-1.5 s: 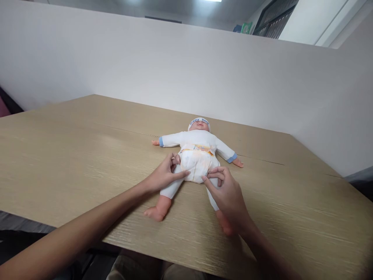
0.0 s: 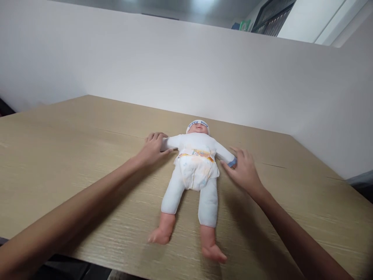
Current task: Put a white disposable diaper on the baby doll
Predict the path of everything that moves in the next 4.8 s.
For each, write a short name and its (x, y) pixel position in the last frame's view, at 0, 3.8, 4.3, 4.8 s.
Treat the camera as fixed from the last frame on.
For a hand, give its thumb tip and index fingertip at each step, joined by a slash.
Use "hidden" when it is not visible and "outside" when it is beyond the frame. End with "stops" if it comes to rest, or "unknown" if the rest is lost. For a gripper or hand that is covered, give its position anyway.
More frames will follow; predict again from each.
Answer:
baby doll in white outfit and diaper: (196, 159) outside stops
left hand: (174, 150)/(169, 140) outside outside outside
right hand: (223, 161)/(227, 151) outside outside outside

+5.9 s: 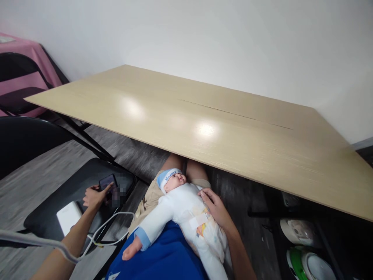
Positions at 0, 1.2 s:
left hand: (111, 182)/(98, 187) (102, 192)/(99, 189)

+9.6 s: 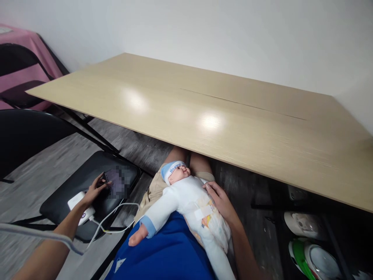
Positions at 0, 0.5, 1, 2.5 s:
right hand: (207, 184)/(203, 188) (206, 184)/(203, 188) (217, 195)/(213, 192) (216, 195)/(216, 193)

